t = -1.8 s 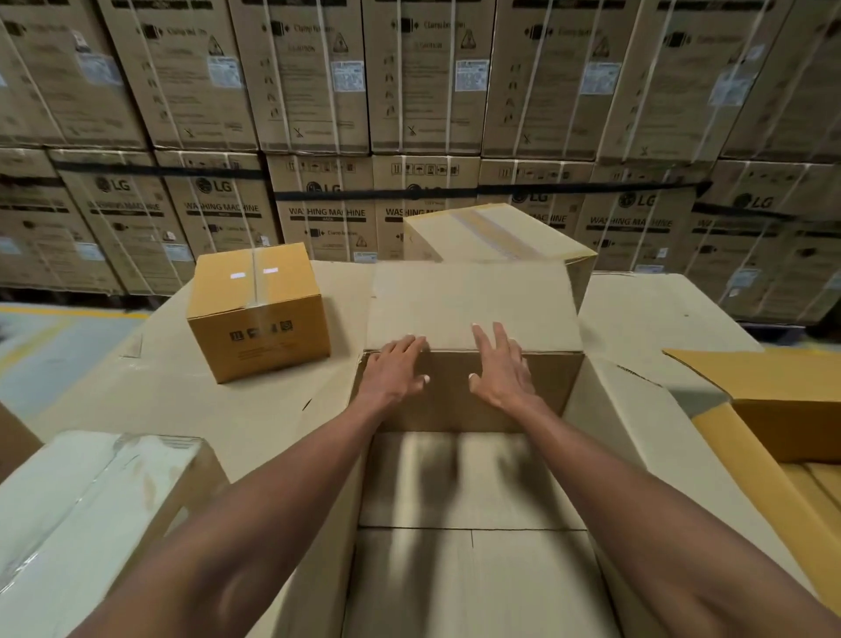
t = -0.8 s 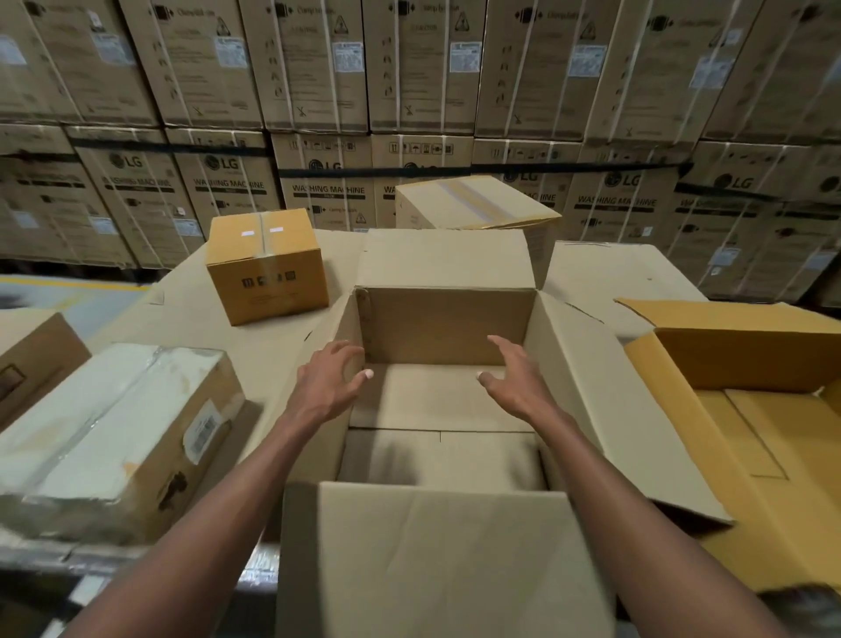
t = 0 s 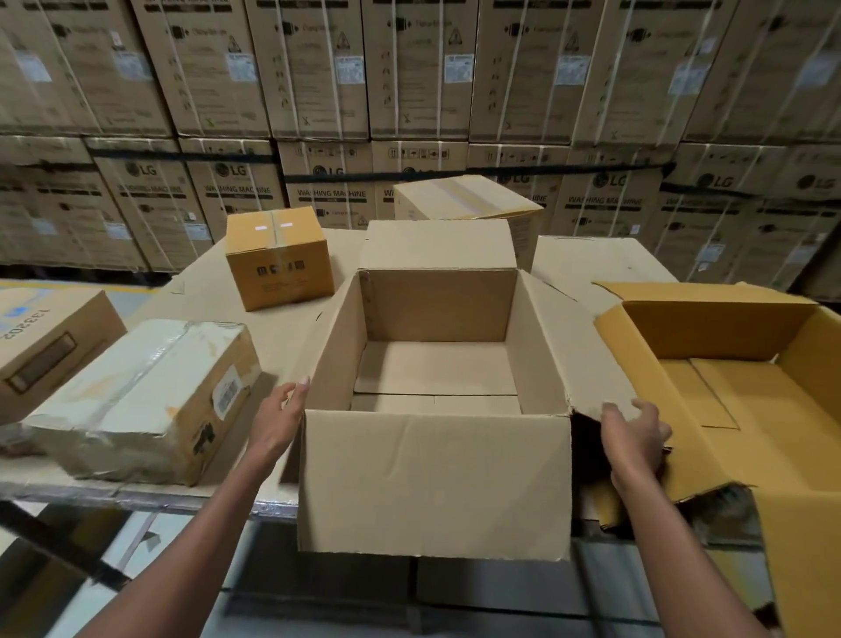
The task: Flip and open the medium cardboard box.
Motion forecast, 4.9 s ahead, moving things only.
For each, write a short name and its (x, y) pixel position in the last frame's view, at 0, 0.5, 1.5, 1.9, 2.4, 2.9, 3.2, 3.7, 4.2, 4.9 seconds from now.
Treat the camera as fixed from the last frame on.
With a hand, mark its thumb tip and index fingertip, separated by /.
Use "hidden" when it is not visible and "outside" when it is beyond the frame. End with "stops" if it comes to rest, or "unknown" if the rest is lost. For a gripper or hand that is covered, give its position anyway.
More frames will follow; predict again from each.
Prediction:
plain brown open cardboard box: (436, 395) (435, 392) (440, 386) (440, 386) (441, 387) (442, 390) (442, 391) (440, 371) (454, 315) (558, 300)
left hand: (305, 375)/(297, 382) (288, 390)/(299, 400) (249, 409)/(242, 392) (227, 326)/(225, 304) (294, 274)/(286, 255) (319, 268)/(323, 246) (307, 272)/(317, 266) (297, 229)/(306, 234) (328, 133)/(334, 139) (533, 18)/(530, 40)
right hand: (608, 405)/(632, 402) (623, 403)/(644, 387) (622, 293)/(613, 276) (592, 283)/(590, 269) (560, 270)/(555, 261) (540, 267)/(545, 269) (559, 273)/(549, 274) (574, 239)/(562, 235) (677, 142)/(663, 139) outside

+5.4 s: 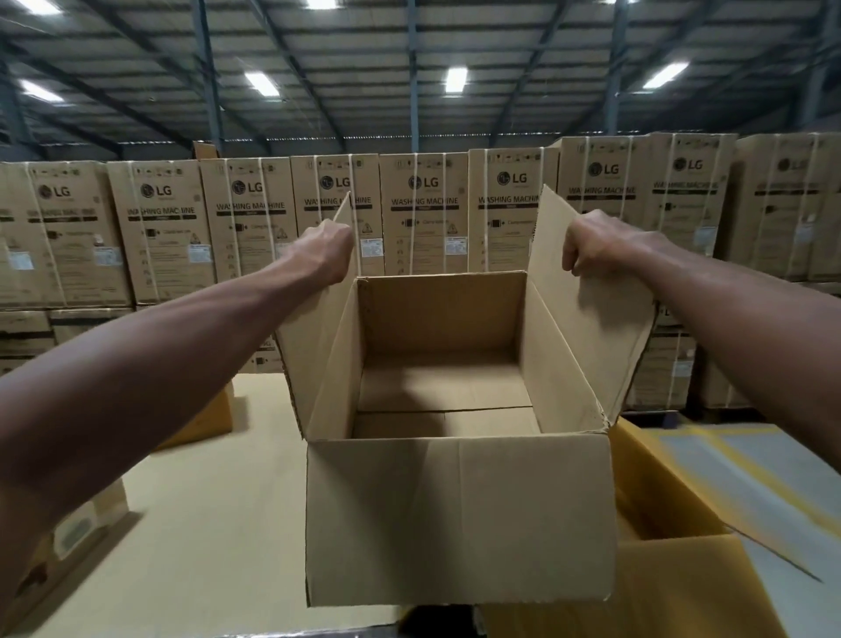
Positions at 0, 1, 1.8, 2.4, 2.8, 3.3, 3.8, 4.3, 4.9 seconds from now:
plain brown open cardboard box: (449, 408) (523, 427) (527, 461) (528, 469) (530, 488) (532, 519) (530, 523) (518, 519) (521, 518)
left hand: (333, 258)/(335, 265) (488, 285)/(490, 286) (485, 324)/(489, 326) (486, 330)/(491, 333) (477, 354)/(481, 355) (470, 379)/(476, 378) (469, 383)/(473, 381) (493, 397)/(474, 388) (486, 413)/(460, 402)
right hand: (581, 267)/(571, 264) (701, 287)/(691, 284) (674, 320)/(665, 317) (683, 331)/(671, 327) (671, 349)/(661, 345) (661, 377)/(652, 373) (666, 377)/(651, 371) (714, 425)/(717, 422) (686, 456)/(691, 472)

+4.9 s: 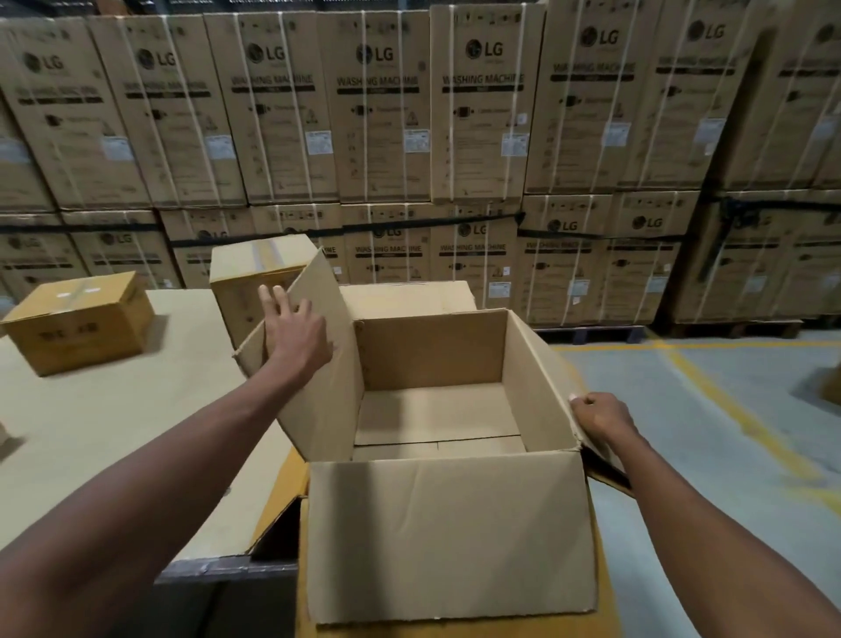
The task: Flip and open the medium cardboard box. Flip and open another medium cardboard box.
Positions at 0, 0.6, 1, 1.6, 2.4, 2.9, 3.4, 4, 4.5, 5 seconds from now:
plain brown open cardboard box: (440, 437) (450, 437) (491, 432) stops
taped cardboard box with blue handle-with-care print: (260, 283) (260, 283) (260, 283) (260, 283) (260, 283) (260, 283) (260, 283) (261, 282) (255, 286) (201, 318)
left hand: (337, 350)/(310, 337) (306, 410)/(309, 435) (284, 441)/(291, 427) (137, 552)/(151, 537) (112, 458)/(120, 457) (150, 397)/(159, 395) (206, 329)/(208, 323) (232, 312)/(217, 302) (215, 314)/(210, 306) (147, 353)/(144, 342)
right hand: (573, 396)/(578, 412) (577, 394)/(573, 414) (513, 380)/(509, 374) (226, 513)/(211, 503) (192, 445)/(186, 438) (241, 383)/(238, 380) (272, 320)/(275, 326) (307, 294)/(335, 275) (293, 306)/(319, 292) (238, 353)/(275, 338)

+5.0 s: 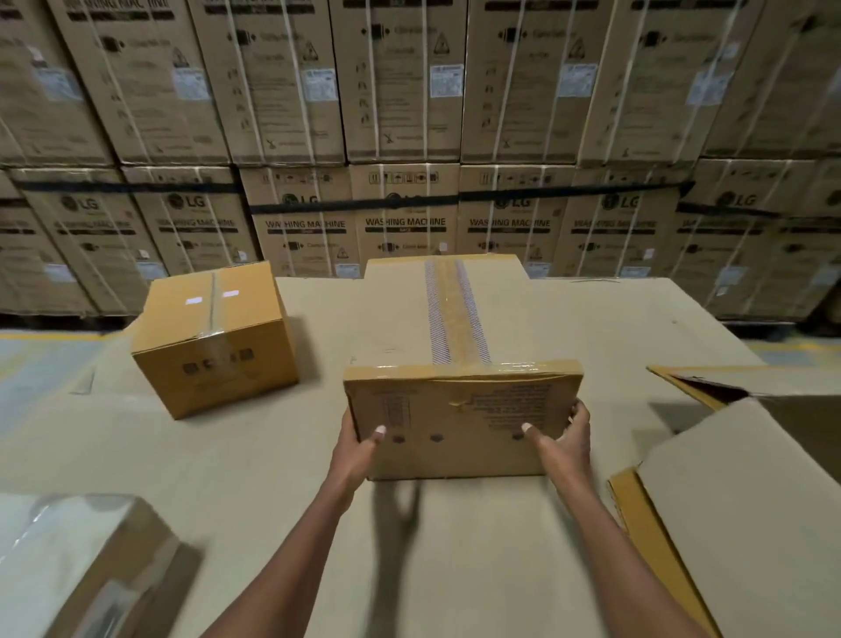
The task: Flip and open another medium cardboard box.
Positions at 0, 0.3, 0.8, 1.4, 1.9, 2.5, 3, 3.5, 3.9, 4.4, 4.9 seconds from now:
taped cardboard box with blue handle-with-care print: (460, 368) (445, 436) (443, 525) (443, 518) (464, 498) (450, 447) (455, 486) (455, 485) (442, 476) (444, 553) (448, 577)
left hand: (383, 425)/(364, 400) (347, 520)/(327, 483) outside/(289, 611) outside outside (311, 575)/(243, 491) (336, 606)/(291, 546) (338, 629)/(306, 599) (347, 565)/(283, 521) (382, 560)/(390, 522) (458, 613)/(458, 550)
right hand: (520, 426)/(567, 400) (526, 528)/(583, 493) outside outside outside/(622, 634) (641, 579)/(661, 482) (577, 622)/(614, 556) (579, 624)/(604, 564) (569, 521)/(599, 509) (478, 574)/(472, 504) (527, 537)/(493, 505)

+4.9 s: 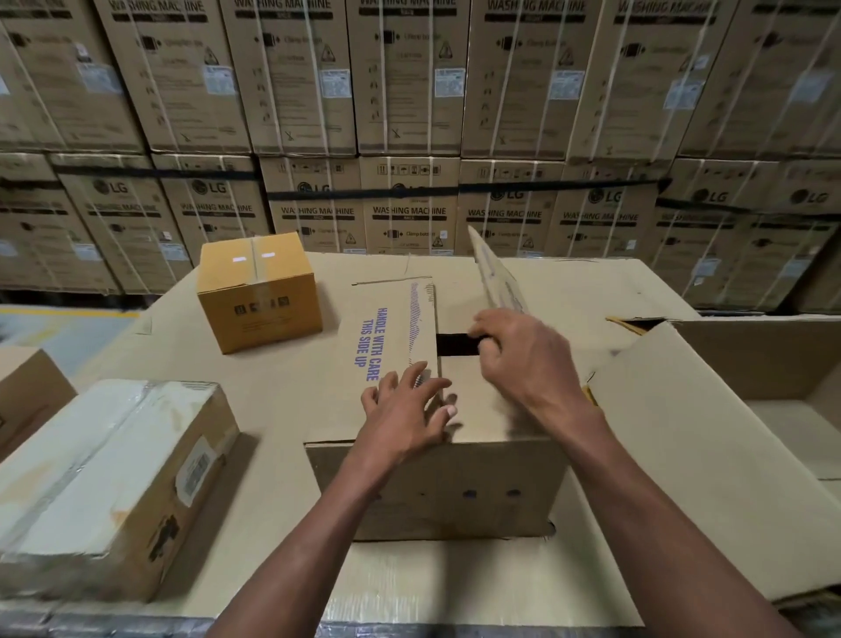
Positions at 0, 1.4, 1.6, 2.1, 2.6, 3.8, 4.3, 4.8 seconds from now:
taped cardboard box with blue handle-with-care print: (444, 410) (440, 409) (440, 411) (442, 408) (443, 407) (447, 439) (452, 440) (444, 428)
left hand: (450, 403)/(451, 379) (317, 304)/(313, 309) (281, 316)/(259, 327) (301, 382)/(277, 384) (392, 356)/(389, 336) (423, 519)/(418, 520) (425, 453)/(400, 475) (423, 381)/(415, 354)
right hand: (488, 335)/(471, 329) (611, 379)/(614, 394) (596, 381)/(597, 388) (587, 374)/(586, 380) (500, 353)/(508, 343) (493, 515)/(485, 508) (491, 467)/(493, 480) (460, 392)/(465, 348)

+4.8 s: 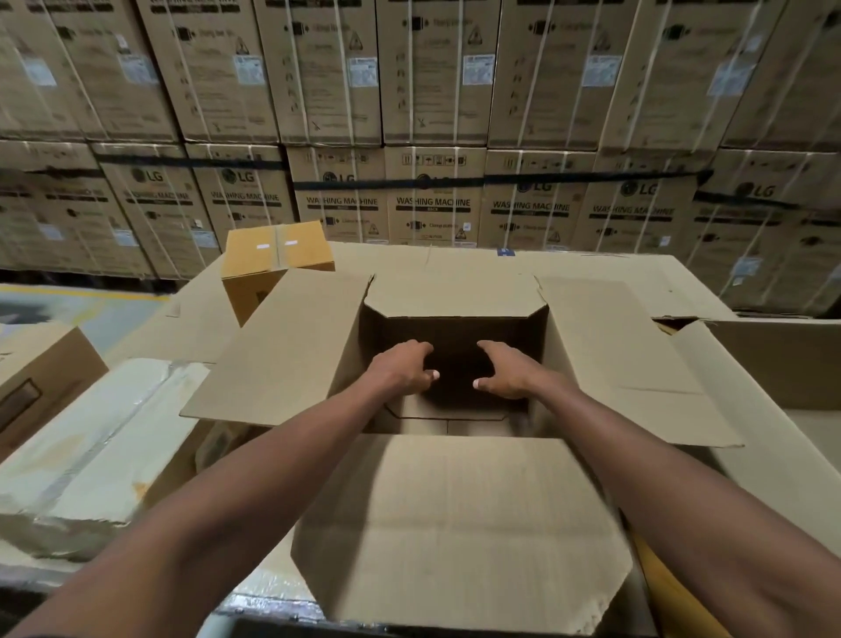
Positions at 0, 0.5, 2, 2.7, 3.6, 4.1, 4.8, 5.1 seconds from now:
taped cardboard box with blue handle-with-care print: (457, 421) (452, 411) (460, 412) (456, 409) (438, 409) (442, 405) (464, 408) (514, 393)
left hand: (437, 372)/(430, 345) (437, 294)/(423, 252) (413, 349)/(407, 331) (362, 364)/(352, 348) (298, 304)/(288, 285) (341, 291)/(354, 280) (344, 273)/(349, 274) (366, 223)/(373, 227)
right hand: (474, 385)/(482, 341) (467, 300)/(480, 256) (555, 328)/(564, 302) (642, 299)/(625, 272) (541, 296)/(542, 289) (528, 309)/(546, 302) (608, 293)/(603, 286) (684, 252)/(680, 246)

